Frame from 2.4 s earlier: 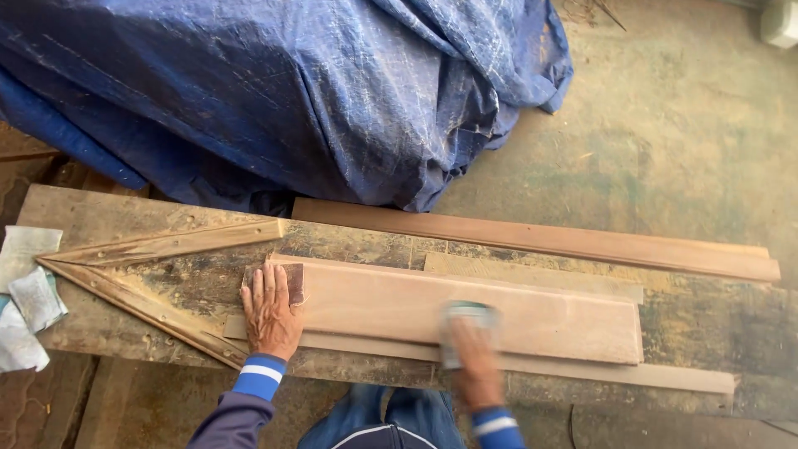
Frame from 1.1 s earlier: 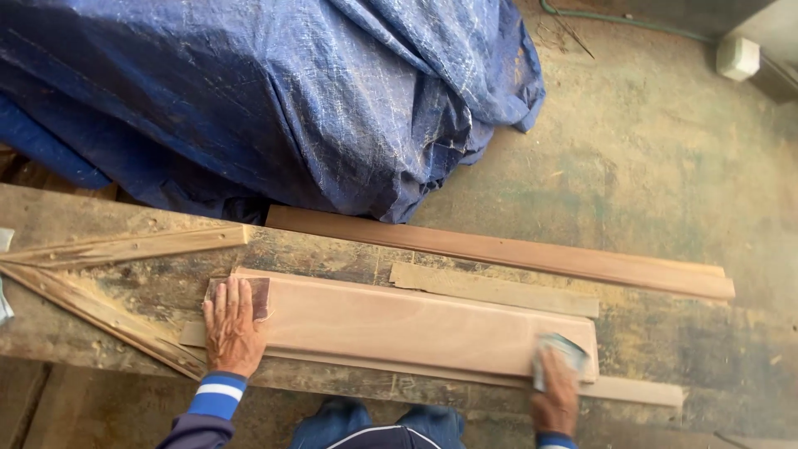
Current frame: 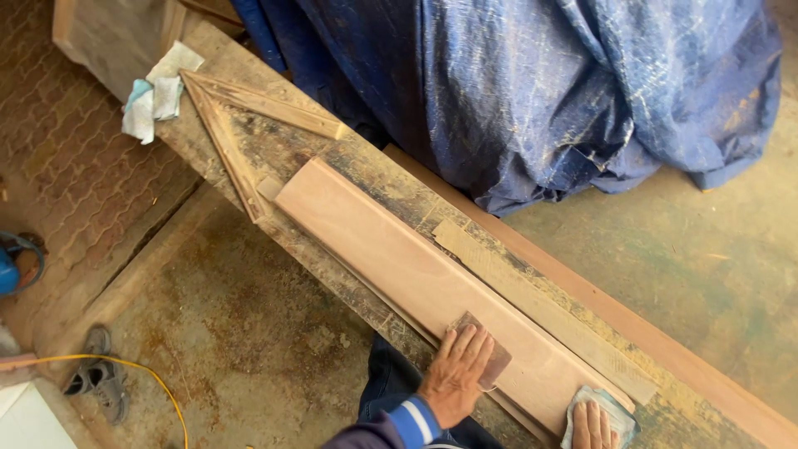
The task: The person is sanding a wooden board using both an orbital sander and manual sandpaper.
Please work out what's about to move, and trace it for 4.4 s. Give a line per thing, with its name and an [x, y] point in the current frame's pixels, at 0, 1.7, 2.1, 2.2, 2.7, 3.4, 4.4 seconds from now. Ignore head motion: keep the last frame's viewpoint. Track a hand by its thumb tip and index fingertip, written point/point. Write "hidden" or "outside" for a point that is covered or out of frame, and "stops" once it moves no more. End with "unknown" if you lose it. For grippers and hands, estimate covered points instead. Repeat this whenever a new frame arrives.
brown sandpaper piece: [481, 348] [541, 391] [485, 341] [589, 411] [372, 250] hidden [350, 246]
blue and white sandpaper piece: [600, 415] [610, 415] [589, 379] [579, 362] [553, 318] [335, 172] outside
left hand: [470, 359]/[479, 333] [524, 401]/[550, 379] [485, 368]/[518, 346] [577, 432]/[599, 416] [386, 275]/[371, 235] [388, 279]/[372, 244] [365, 274]/[358, 232]
right hand: [571, 421]/[583, 402] [598, 434]/[605, 412] unknown

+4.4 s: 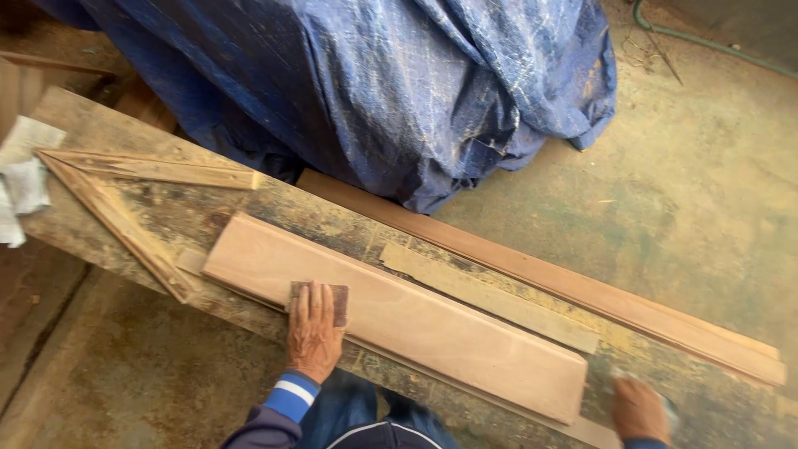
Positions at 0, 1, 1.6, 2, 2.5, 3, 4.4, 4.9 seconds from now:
brown sandpaper piece: [322, 302] [291, 263] [265, 231] [291, 245] [277, 240] [319, 275] [387, 361] [422, 389]
blue and white sandpaper piece: [648, 399] [262, 312] [297, 308] [286, 306] [449, 399] [541, 438] [573, 439] [569, 438]
left hand: [345, 325]/[327, 285] [283, 267]/[291, 263] [249, 233]/[267, 224] [286, 245]/[294, 249] [262, 247]/[289, 230] [302, 279]/[331, 257] [379, 371]/[405, 345] [420, 399]/[452, 377]
right hand: [623, 393]/[615, 381] [234, 334]/[232, 310] [268, 330]/[266, 322] [252, 327]/[256, 324] [422, 401]/[421, 387] [507, 425]/[503, 412] [545, 443]/[560, 413] [542, 445]/[557, 411]

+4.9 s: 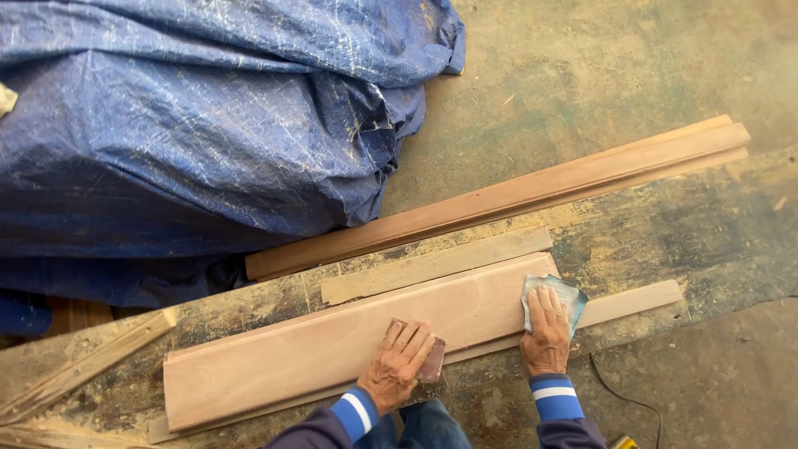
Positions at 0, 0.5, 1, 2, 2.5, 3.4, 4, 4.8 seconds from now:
brown sandpaper piece: [421, 355] [439, 326] [433, 303] [425, 347] [451, 330] [443, 343] [361, 365] [331, 358]
blue and white sandpaper piece: [554, 303] [551, 304] [553, 301] [552, 303] [549, 302] [554, 297] [550, 296] [524, 301]
left hand: [427, 364]/[436, 328] [448, 329]/[446, 300] [436, 317]/[437, 293] [417, 355]/[444, 332] [452, 343]/[468, 320] [451, 365]/[463, 333] [363, 379]/[388, 358] [324, 386]/[347, 354]
right hand: [540, 324]/[532, 290] [539, 319]/[531, 291] [539, 320]/[531, 288] [539, 327]/[530, 291] [537, 325]/[529, 289] [539, 325]/[532, 287] [537, 321]/[528, 286] [492, 319]/[493, 292]

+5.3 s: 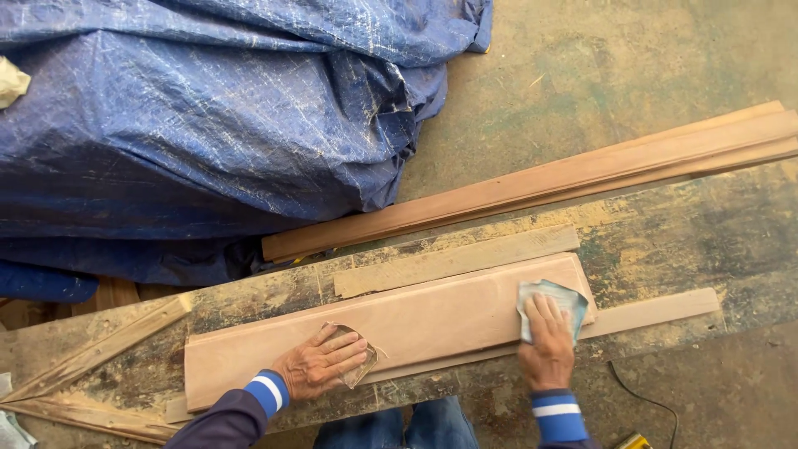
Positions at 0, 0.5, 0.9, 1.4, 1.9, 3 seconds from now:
brown sandpaper piece: [348, 353] [348, 353] [346, 350] [359, 350] [168, 347] [221, 363]
blue and white sandpaper piece: [551, 307] [576, 282] [452, 350] [435, 358] [324, 335] [342, 364]
left hand: [340, 381]/[364, 352] [339, 381]/[362, 348] [338, 380]/[360, 348] [358, 377]/[374, 349] [167, 364]/[168, 340] [221, 381]/[230, 350]
right hand: [518, 320]/[520, 298] [535, 292]/[542, 270] [453, 363]/[434, 342] [450, 392]/[427, 351] [318, 365]/[302, 331] [341, 397]/[330, 389]

